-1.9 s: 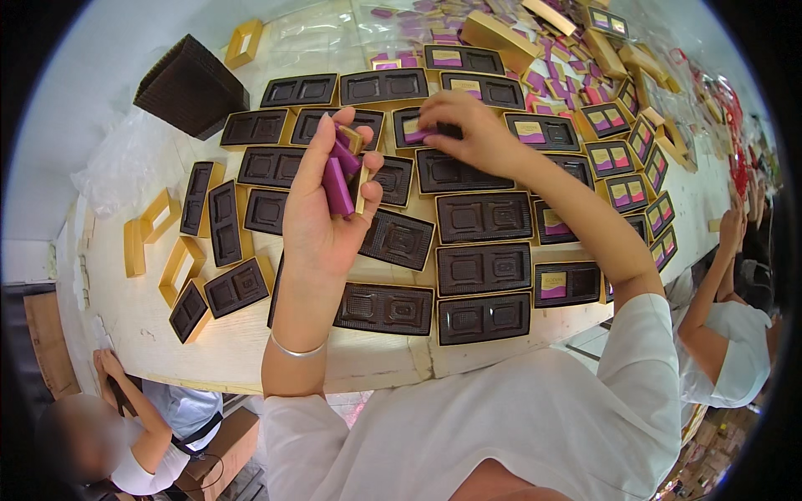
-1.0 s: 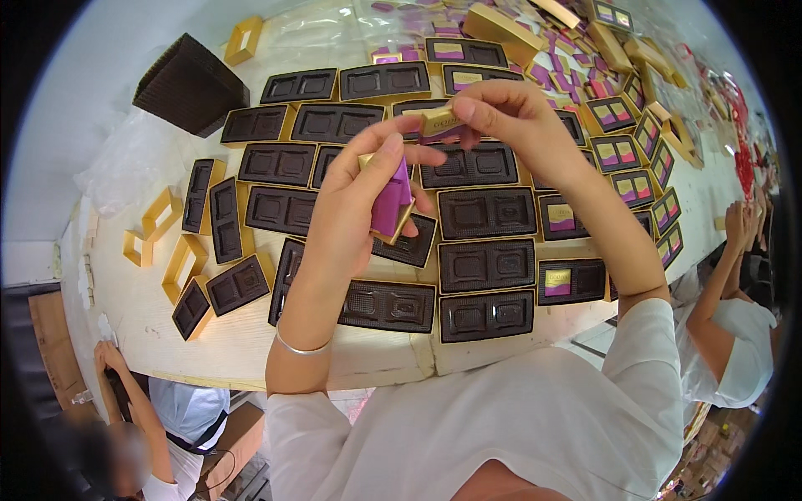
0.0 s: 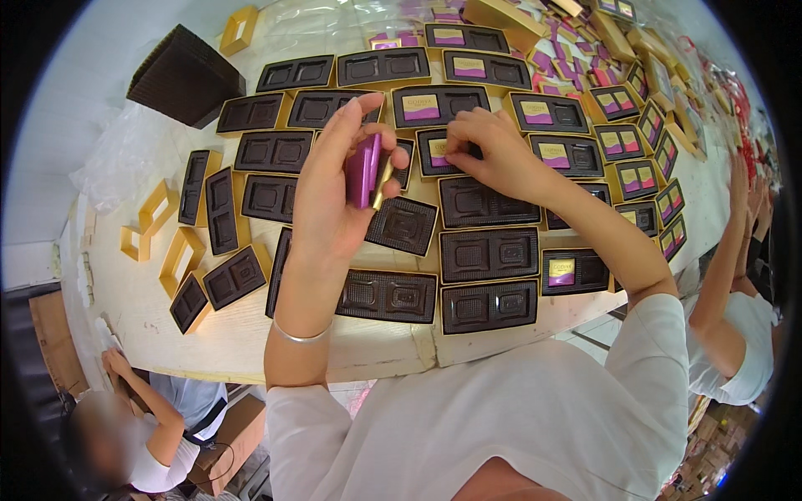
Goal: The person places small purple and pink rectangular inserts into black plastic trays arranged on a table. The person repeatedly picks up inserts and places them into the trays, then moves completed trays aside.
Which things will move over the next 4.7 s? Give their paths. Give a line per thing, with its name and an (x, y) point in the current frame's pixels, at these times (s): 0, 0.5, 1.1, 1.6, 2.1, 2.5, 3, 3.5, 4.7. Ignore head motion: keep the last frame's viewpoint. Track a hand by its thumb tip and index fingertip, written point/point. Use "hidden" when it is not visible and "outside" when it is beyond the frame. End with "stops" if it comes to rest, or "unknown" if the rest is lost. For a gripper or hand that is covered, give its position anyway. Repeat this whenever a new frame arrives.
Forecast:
bunch of purple and gold inserts: (368, 172) (423, 193) (417, 210) (388, 185) (413, 184) (436, 196) (415, 193) (432, 211) hidden
purple and gold insert: hidden (447, 183) (471, 162) (476, 204) (468, 199) stops
purple and gold insert: hidden hidden hidden hidden hidden (475, 193) (476, 168) (505, 212) (468, 253)
left hand: (353, 107)/(382, 101) (406, 134)/(441, 121) (452, 164)/(453, 171) (391, 114)/(424, 124) (389, 120)/(430, 125) (431, 145)/(476, 151) (468, 183)/(460, 181) (494, 213)/(474, 141) (406, 139)/(469, 144)
right hand: (455, 163)/(455, 149) (459, 179)/(433, 159) (481, 199)/(472, 137) (493, 220)/(487, 207) (475, 202)/(471, 188) (495, 209)/(493, 187) (506, 209)/(508, 132) (524, 210)/(515, 165) (495, 242)/(496, 219)

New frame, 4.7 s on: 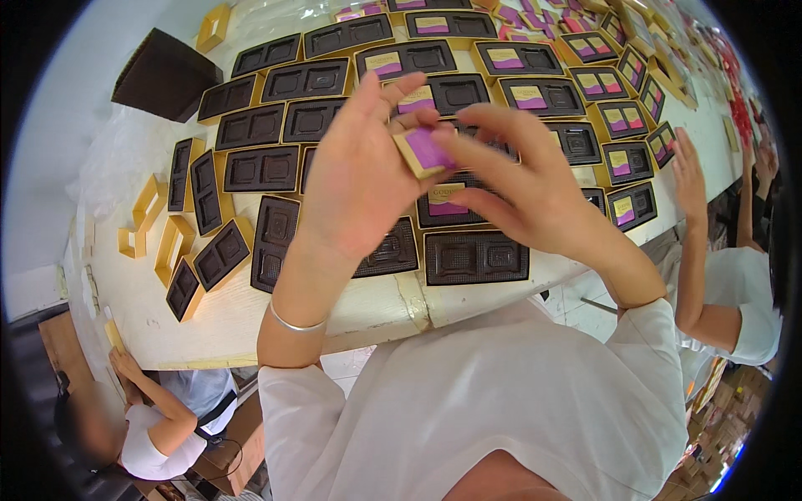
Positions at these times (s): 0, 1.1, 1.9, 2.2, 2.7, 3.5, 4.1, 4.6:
purple and gold insert: (426, 150) (441, 261) stops
left hand: (359, 82)/(427, 83) (436, 273)/(442, 219) (435, 239)/(420, 195) (388, 223)/(371, 195) (377, 192)/(363, 162) (396, 89)/(393, 72) (357, 96)/(372, 87) (319, 72)/(377, 53)
right hand: (468, 177)/(462, 149) (453, 281)/(452, 268) (554, 13)/(551, 3) outside outside outside outside (323, 97)/(307, 73)

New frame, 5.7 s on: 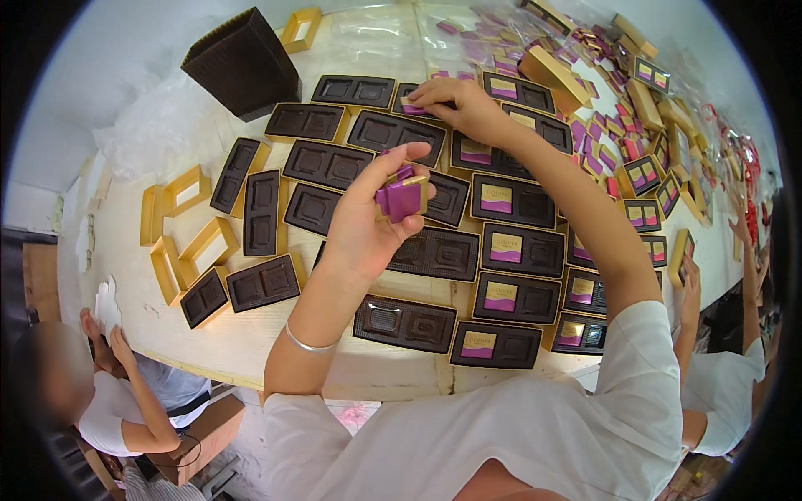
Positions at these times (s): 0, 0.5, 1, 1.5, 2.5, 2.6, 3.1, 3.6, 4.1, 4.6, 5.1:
bunch of purple and gold inserts: (401, 194) (373, 185) (378, 182) (369, 195) (325, 173) (319, 172) (317, 173) (312, 170) (317, 171) (337, 174) (360, 178)
purple and gold insert: hidden hidden hidden (383, 144) (383, 128) (370, 127) (367, 133) (385, 133) (396, 139) stops
black tray in gold box: (396, 137) (396, 137) (396, 137) (396, 137) (397, 137) (396, 134) (403, 140) (413, 141) (421, 143) stops
left hand: (394, 151)/(419, 150) (356, 140)/(387, 136) (344, 126)/(408, 140) (345, 138)/(390, 150) (317, 125)/(328, 104) (310, 124)/(324, 103) (303, 122)/(323, 104) (297, 120)/(319, 101) (303, 121)/(324, 104) (316, 120)/(351, 112) (336, 137)/(371, 141)
right hand: (425, 109)/(416, 99) (418, 105)/(417, 99) (423, 113)/(407, 98) (408, 165)/(416, 154) (389, 141)/(389, 125) (375, 141)/(375, 127) (373, 141)/(372, 134) (380, 137)/(377, 126) (387, 139)/(388, 132) (407, 94)/(409, 91) (385, 183)/(374, 161)

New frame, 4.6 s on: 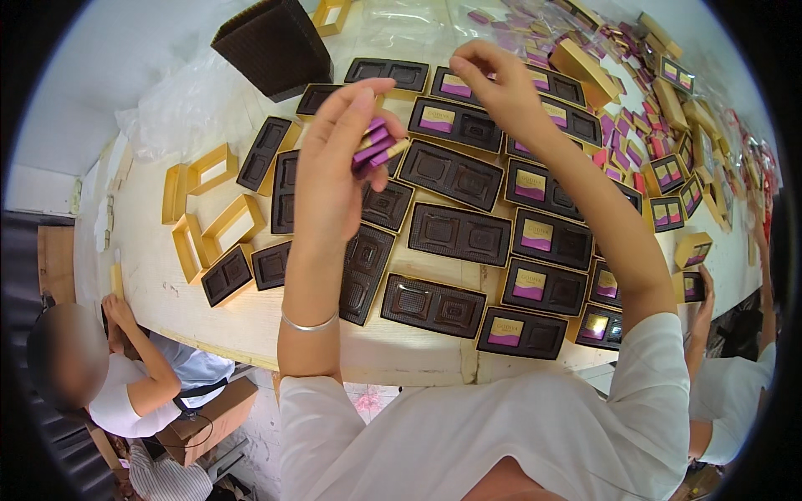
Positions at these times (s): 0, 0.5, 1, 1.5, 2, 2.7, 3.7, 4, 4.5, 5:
bunch of purple and gold inserts: (377, 147) (398, 153) (416, 181) (408, 172) (320, 133) (378, 160) (356, 156) (364, 165) (388, 230) hidden
purple and gold insert: hidden hidden hidden (471, 185) (423, 165) stops
purple and gold insert: hidden hidden hidden hidden hidden hidden (447, 224) (434, 224) (437, 209) (440, 193)
purple and gold insert: hidden hidden hidden hidden hidden hidden hidden hidden (407, 242) (393, 322)
left hand: (360, 92)/(393, 87) (377, 111)/(410, 118) (423, 135)/(426, 126) (454, 188)/(457, 153) (361, 123)/(361, 104) (334, 98)/(400, 107) (387, 135)/(399, 154) (386, 129)/(406, 146) (382, 191)/(412, 167) (381, 251)/(434, 279)
right hand: (445, 76)/(446, 74) (425, 160)/(414, 138) (501, 193)/(501, 147) (494, 199)/(492, 185) (432, 181)/(439, 161) (424, 161)/(423, 147) (455, 248)/(453, 230) (437, 242)/(443, 235) (425, 258)/(403, 220) (432, 335)/(406, 328)

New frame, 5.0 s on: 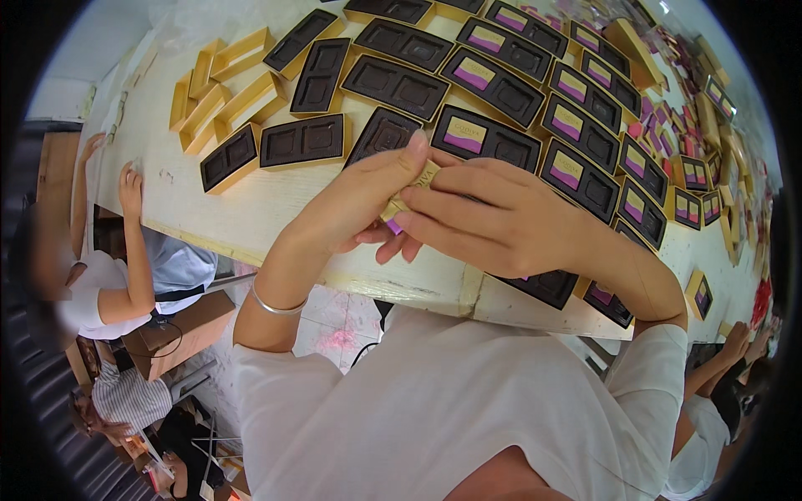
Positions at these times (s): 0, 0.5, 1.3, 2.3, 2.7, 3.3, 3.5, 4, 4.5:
purple and gold insert: (409, 200) (414, 196) (425, 189) stops
purple and gold insert: hidden (355, 204) (428, 74) outside outside stops
left hand: (414, 119)/(458, 176) (388, 190)/(399, 190) (387, 10)/(438, 29) (405, 7)/outside outside (640, 133)/(636, 100) (622, 111)/(625, 82) (655, 87)/(653, 81) outside/(623, 25)
right hand: (447, 232)/(423, 208) (436, 229)/(427, 216) (442, 90)/(437, 44) outside outside (659, 147)/(659, 97) (650, 139)/(647, 89) (643, 90)/(637, 64) (630, 26)/outside

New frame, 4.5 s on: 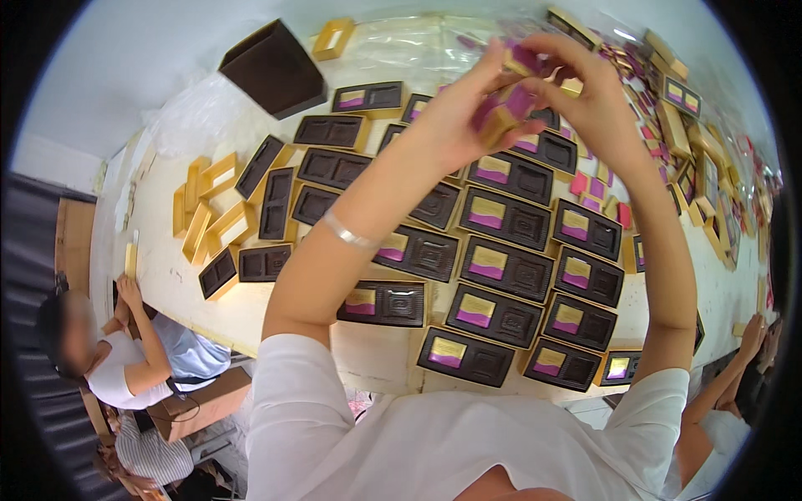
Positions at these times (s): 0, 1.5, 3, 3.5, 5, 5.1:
bunch of purple and gold inserts: (503, 113) hidden (265, 179) (273, 186) hidden hidden
purple and gold insert: (523, 60) (323, 130) hidden (311, 132) stops
purple and gold insert: hidden hidden (288, 138) (313, 161) (316, 168) (316, 168)
purple and gold insert: hidden hidden (299, 218) (299, 218) (316, 215) (317, 215)
left hand: (492, 45)/(527, 81) (295, 147)/(296, 139) (268, 132)/(295, 145) (288, 142)/(295, 165) (309, 227)/(313, 212) (309, 226)/(313, 213)
right hand: (528, 83)/(526, 45) (326, 129)/(319, 121) (299, 135)/(287, 126) (320, 169)/(303, 152) (322, 223)/(324, 214) (323, 220)/(326, 213)

